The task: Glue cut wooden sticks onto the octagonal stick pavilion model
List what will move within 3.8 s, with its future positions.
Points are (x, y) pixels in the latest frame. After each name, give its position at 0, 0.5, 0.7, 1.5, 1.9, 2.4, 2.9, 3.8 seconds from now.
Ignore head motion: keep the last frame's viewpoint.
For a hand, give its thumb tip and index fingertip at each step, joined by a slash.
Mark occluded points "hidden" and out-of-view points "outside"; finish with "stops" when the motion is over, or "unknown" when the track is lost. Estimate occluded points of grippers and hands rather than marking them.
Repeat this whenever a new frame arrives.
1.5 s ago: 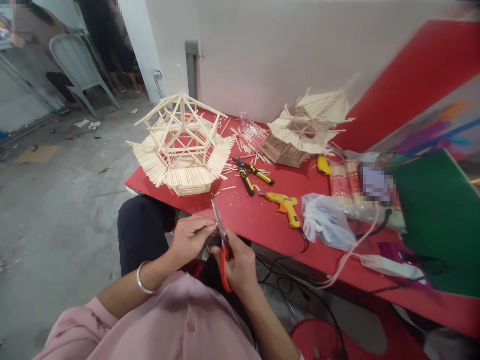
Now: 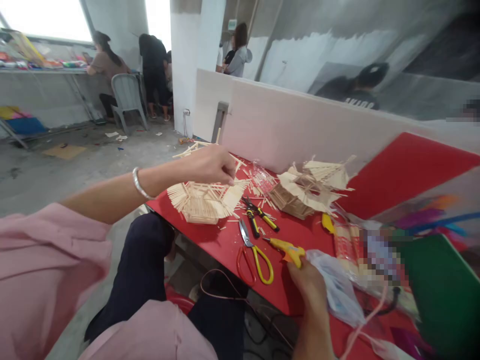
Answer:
yellow hot glue gun: (289, 251) (289, 225) (246, 185) (219, 178) stops
thin wooden stick: (233, 175) (229, 160) (207, 145) (185, 156) (188, 159) (183, 161) (183, 161) (179, 159)
left hand: (230, 178)/(226, 181) (230, 170)/(229, 169) (211, 146)/(206, 147) (191, 153)/(184, 156) (193, 154)/(186, 157) (188, 157)/(180, 161) (189, 157)/(181, 162) (183, 156)/(179, 157)
right hand: (291, 260)/(293, 263) (268, 232)/(283, 244) (238, 197)/(251, 207) (223, 193)/(234, 202) stops

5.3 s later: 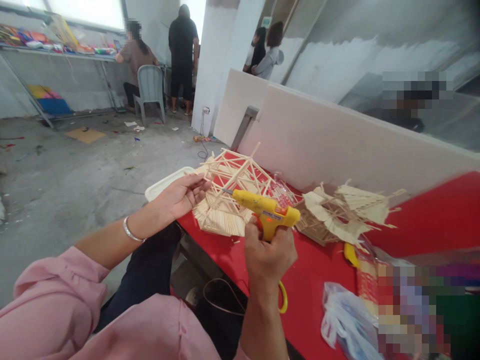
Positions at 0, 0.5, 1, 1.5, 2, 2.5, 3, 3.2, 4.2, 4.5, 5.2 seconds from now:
yellow hot glue gun: (268, 211) (287, 219) (305, 219) (302, 218) (301, 218) (303, 219) (302, 218) (306, 218) (311, 216) (314, 217) (338, 299)
thin wooden stick: (215, 186) (223, 187) (267, 179) (265, 192) (259, 195) (260, 196) (260, 196) (259, 198) (261, 197) (261, 198) (256, 196)
left hand: (201, 177)/(202, 177) (209, 172)/(206, 174) (266, 180)/(267, 180) (257, 190)/(262, 197) (250, 195)/(256, 202) (247, 196)/(254, 205) (250, 197)/(252, 201) (248, 197)/(249, 203) (242, 187)/(240, 198) stops
right hand: (257, 218)/(262, 227) (269, 223)/(278, 238) (293, 227)/(307, 233) (298, 230)/(306, 226) (299, 230)/(309, 222) (301, 229)/(311, 226) (298, 229)/(308, 222) (300, 228)/(312, 221) (306, 229)/(315, 224) (307, 229)/(314, 229) (320, 300)/(328, 323)

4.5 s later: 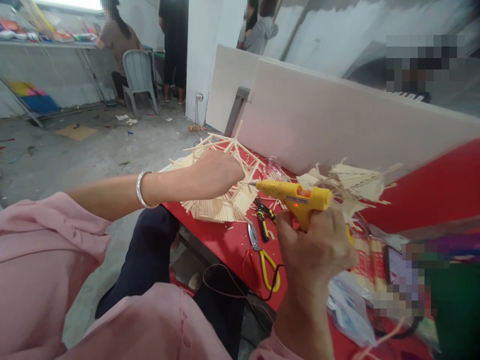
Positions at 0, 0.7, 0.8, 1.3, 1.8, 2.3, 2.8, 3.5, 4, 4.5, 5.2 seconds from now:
yellow hot glue gun: (297, 196) (327, 275) (323, 279) (312, 275) stops
thin wooden stick: (246, 181) (241, 180) (240, 180) (237, 179) (226, 179) stops
left hand: (226, 173)/(224, 184) (223, 172)/(223, 182) (224, 172)/(222, 182) (226, 174)/(223, 180) (215, 161)/(212, 168) (207, 183)/(204, 185) (206, 182)/(200, 188) (205, 182)/(203, 185) (205, 181)/(203, 186) (206, 182)/(199, 188) (207, 179)/(204, 185)
right hand: (292, 210)/(300, 209) (310, 278)/(318, 297) (307, 277)/(312, 294) (257, 225)/(255, 220) (230, 177)/(226, 188) (229, 176)/(223, 183) stops

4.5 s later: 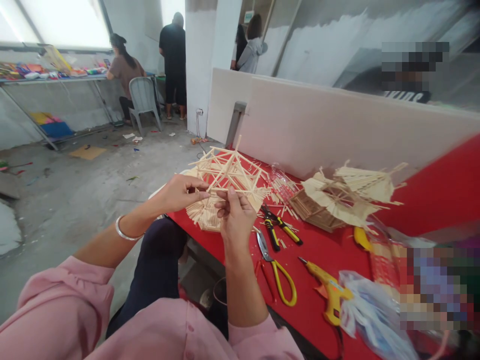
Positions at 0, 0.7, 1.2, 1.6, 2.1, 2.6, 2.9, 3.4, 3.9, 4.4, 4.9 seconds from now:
thin wooden stick: (227, 191) (228, 191) (230, 191) (232, 191) (231, 192) (231, 191) (231, 191) (231, 190) (240, 192) (249, 193) (248, 192)
left hand: (211, 194)/(205, 200) (211, 191)/(209, 196) (211, 191)/(211, 197) (211, 192)/(211, 197) (211, 192)/(212, 194) (211, 192)/(212, 193) (212, 192)/(213, 193) (212, 192)/(213, 193) (232, 193)/(231, 185) (245, 189)/(240, 195) (245, 189)/(238, 195)
right hand: (231, 186)/(227, 194) (233, 186)/(229, 194) (233, 186)/(228, 194) (234, 188)/(227, 194) (245, 198)/(238, 204) (253, 197)/(254, 195) (254, 195)/(253, 196) (249, 198)/(249, 192) (256, 202)/(260, 190) (257, 201)/(253, 195) (257, 202)/(253, 195)

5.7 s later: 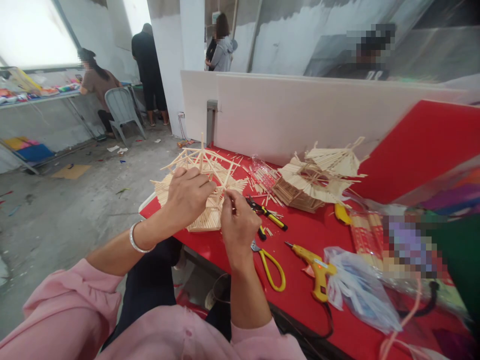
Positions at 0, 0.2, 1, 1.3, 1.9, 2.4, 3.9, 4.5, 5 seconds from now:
thin wooden stick: (219, 188) (219, 188) (219, 188) (219, 188) (216, 186) (214, 188) (196, 190) stops
left hand: (210, 184)/(212, 193) (209, 184)/(211, 192) (213, 185)/(210, 192) (213, 186)/(210, 192) (215, 186)/(210, 192) (214, 188)/(210, 190) (183, 193)/(184, 195) stops
right hand: (229, 197)/(225, 189) (229, 197)/(225, 189) (228, 196)/(225, 189) (228, 196)/(225, 190) (227, 199)/(219, 186) (225, 201)/(214, 188) (215, 196)/(206, 187) stops

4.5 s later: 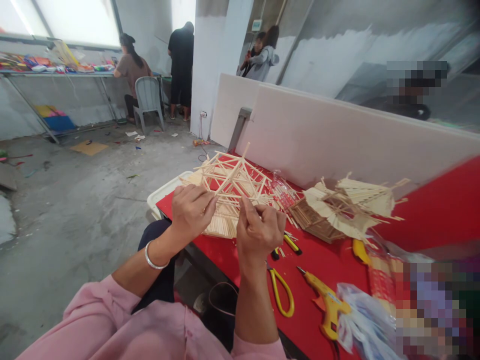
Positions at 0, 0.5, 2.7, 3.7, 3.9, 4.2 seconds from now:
left hand: (216, 196)/(215, 199) (216, 196)/(214, 199) (215, 246)/(220, 235) (263, 277)/(274, 282) (263, 277)/(274, 282) (273, 274)/(284, 277)

